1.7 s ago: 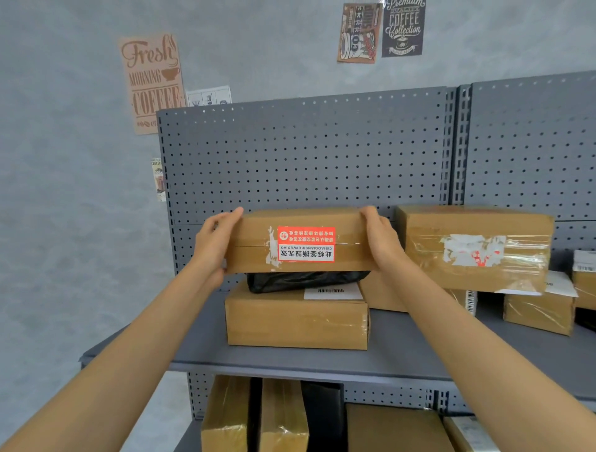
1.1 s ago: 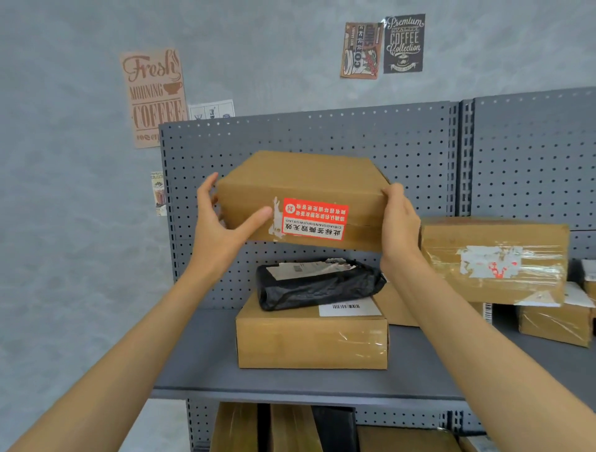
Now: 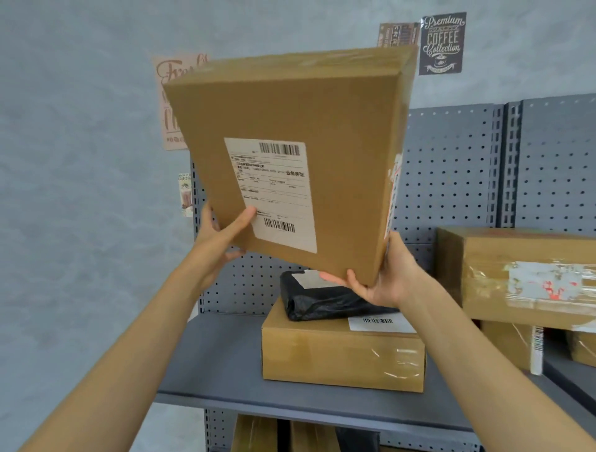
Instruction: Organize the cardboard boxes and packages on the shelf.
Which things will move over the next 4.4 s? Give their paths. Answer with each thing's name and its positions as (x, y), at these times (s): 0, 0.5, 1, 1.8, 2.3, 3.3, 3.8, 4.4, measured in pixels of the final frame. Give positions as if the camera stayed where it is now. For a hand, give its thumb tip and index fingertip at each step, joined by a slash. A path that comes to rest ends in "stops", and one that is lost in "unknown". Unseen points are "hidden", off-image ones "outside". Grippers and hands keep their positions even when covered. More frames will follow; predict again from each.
flat cardboard box with red sticker: (293, 163) (286, 173) (214, 215) (173, 310) (170, 327) (174, 332) stops
black plastic-wrapped parcel: (326, 298) (326, 298) (326, 298) (326, 298) (326, 298) (334, 291) (289, 233) (230, 258)
left hand: (255, 213)/(228, 190) (227, 217)/(227, 206) (156, 233)/(155, 231) (145, 299)/(137, 285) (168, 306)/(147, 288) (311, 290)/(304, 272) (261, 291)/(258, 246) (211, 272)/(210, 250)
right hand: (373, 233)/(337, 243) (366, 227)/(343, 240) (273, 263)/(302, 218) (210, 325)/(245, 296) (223, 300)/(243, 283) (332, 287)/(355, 288) (297, 277)/(319, 236) (252, 273)/(266, 251)

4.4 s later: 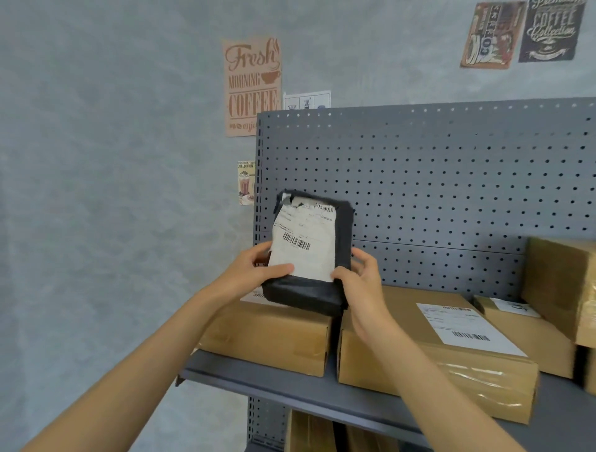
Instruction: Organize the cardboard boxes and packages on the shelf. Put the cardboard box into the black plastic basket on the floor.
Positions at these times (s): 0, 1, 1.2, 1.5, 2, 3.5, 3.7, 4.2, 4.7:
black plastic-wrapped parcel: (308, 252) (280, 279) stops
flat cardboard box with white label: (438, 349) (438, 349) (438, 349) (435, 347) (436, 336) (423, 342) (419, 345) (413, 342) (413, 342)
taped MAKEUP cardboard box: (565, 289) (565, 289) (565, 289) (565, 289) (565, 289) (565, 289) (565, 289) (565, 289) outside
left hand: (292, 265)/(288, 241) (382, 296)/(372, 264) (403, 310)/(386, 275) (399, 320)/(360, 296) (399, 316)/(364, 277) (403, 322)/(371, 291) (405, 331)/(378, 296) (501, 320)/(456, 268) outside/(567, 259)
right hand: (332, 270)/(348, 247) (449, 318)/(473, 308) (463, 329)/(497, 339) (470, 330)/(494, 351) (478, 327)/(496, 332) (487, 380)/(506, 324) (481, 388)/(496, 336) (594, 349)/outside outside

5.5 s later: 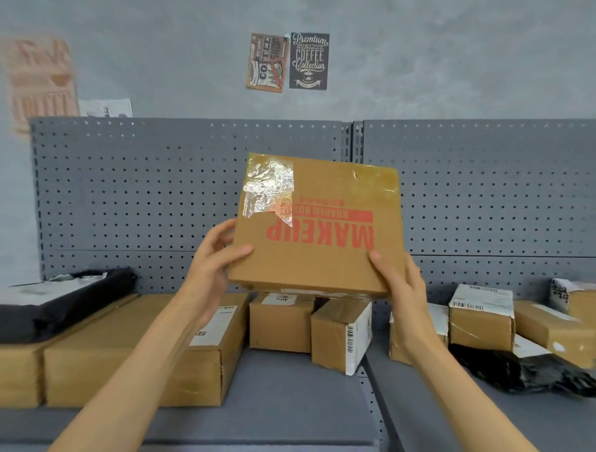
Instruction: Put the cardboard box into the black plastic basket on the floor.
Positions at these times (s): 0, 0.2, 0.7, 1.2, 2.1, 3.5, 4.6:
taped MAKEUP cardboard box: (319, 226) (313, 236) (341, 243) (336, 243) (326, 239) outside hidden
left hand: (259, 252)/(251, 227) (249, 248)/(256, 227) (283, 217)/(301, 204) (286, 211)/(249, 182) (267, 239)/(257, 209) outside unknown
right hand: (373, 253)/(379, 236) (364, 255)/(373, 240) (415, 270)/(389, 266) (408, 273)/(378, 275) (373, 247)/(408, 212) outside unknown

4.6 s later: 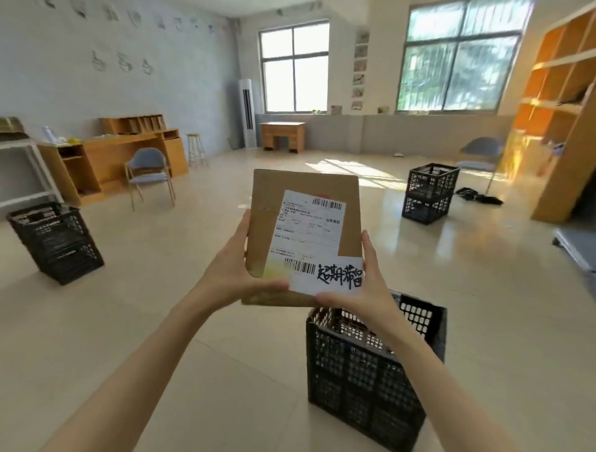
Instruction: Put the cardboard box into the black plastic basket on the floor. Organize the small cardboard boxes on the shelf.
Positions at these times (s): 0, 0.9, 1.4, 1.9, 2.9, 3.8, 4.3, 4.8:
taped MAKEUP cardboard box: (304, 238) (413, 278) (401, 317) (407, 340) (408, 333) hidden hidden hidden
left hand: (296, 284)/(256, 198) (401, 289)/(390, 260) (391, 326)/(380, 304) (396, 348)/(384, 329) (394, 338)/(382, 315) (238, 310)/(200, 290) unknown
right hand: (313, 300)/(361, 227) (410, 302)/(445, 285) (399, 335)/(427, 328) (402, 355)/(428, 350) (410, 349)/(424, 334) (251, 294)/(244, 262) unknown

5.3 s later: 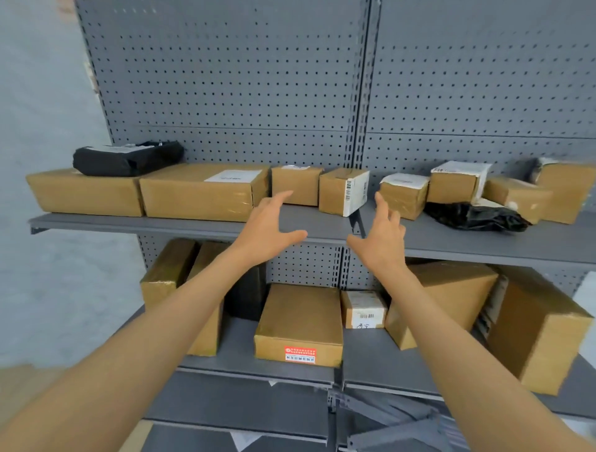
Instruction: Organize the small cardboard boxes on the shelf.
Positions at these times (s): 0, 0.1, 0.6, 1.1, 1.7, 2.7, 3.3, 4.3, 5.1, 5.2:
small cardboard box with white label: (344, 191) (344, 191) (346, 192) (355, 152) (328, 144) (281, 202) stops
small cardboard box with handwritten label: (296, 184) (296, 184) (296, 184) (296, 184) (296, 184) (296, 184) (303, 180) (338, 130) (343, 164) (338, 174)
left hand: (308, 229)/(292, 186) (314, 220)/(300, 179) (351, 188)/(346, 163) (349, 170)/(342, 142) (327, 170)/(314, 136) (310, 169)/(286, 160) (293, 154)/(280, 159) (324, 137)/(322, 129) (340, 169)/(332, 141) (337, 174)/(332, 148)
right hand: (350, 234)/(380, 191) (345, 226)/(374, 188) (354, 183)/(361, 194) (354, 157)/(366, 151) (336, 158)/(352, 133) (319, 171)/(318, 175) (310, 170)/(311, 176) (364, 135)/(364, 115) (358, 149)/(351, 150) (346, 158)/(344, 160)

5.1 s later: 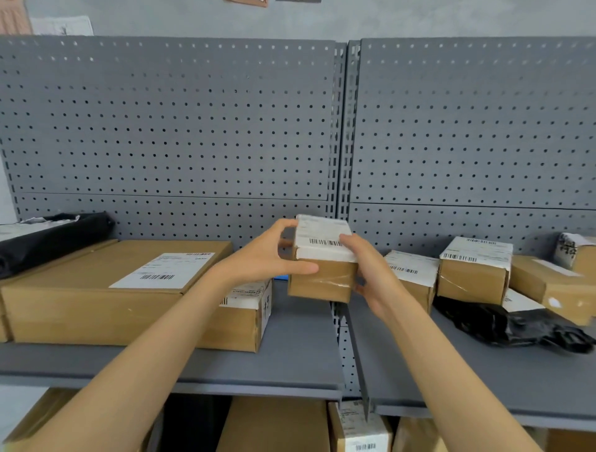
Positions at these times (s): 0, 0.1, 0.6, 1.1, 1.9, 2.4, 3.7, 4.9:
small cardboard box with white label: (237, 315) (237, 315) (237, 315) (245, 281) stops
small cardboard box with handwritten label: (322, 258) (315, 273) (295, 305) (297, 284) (294, 279) stops
small cardboard box with white label: (412, 278) (412, 278) (412, 278) (412, 278) (402, 283) (392, 235) (372, 280) (368, 278)
small cardboard box with white label: (475, 270) (475, 270) (475, 270) (475, 270) (475, 270) (475, 270) (475, 270) (429, 244)
left hand: (318, 267)/(306, 221) (313, 279)/(305, 231) (258, 339)/(288, 272) (270, 306)/(286, 258) (398, 271)/(371, 257) (374, 258)/(365, 247) (386, 268)/(371, 236) (415, 265)/(400, 246)
right hand: (342, 234)/(333, 232) (326, 248)/(324, 246) (285, 319)/(305, 268) (293, 295)/(305, 259) (414, 277)/(435, 276) (411, 267)/(419, 242) (454, 256)/(457, 249) (442, 285)/(454, 247)

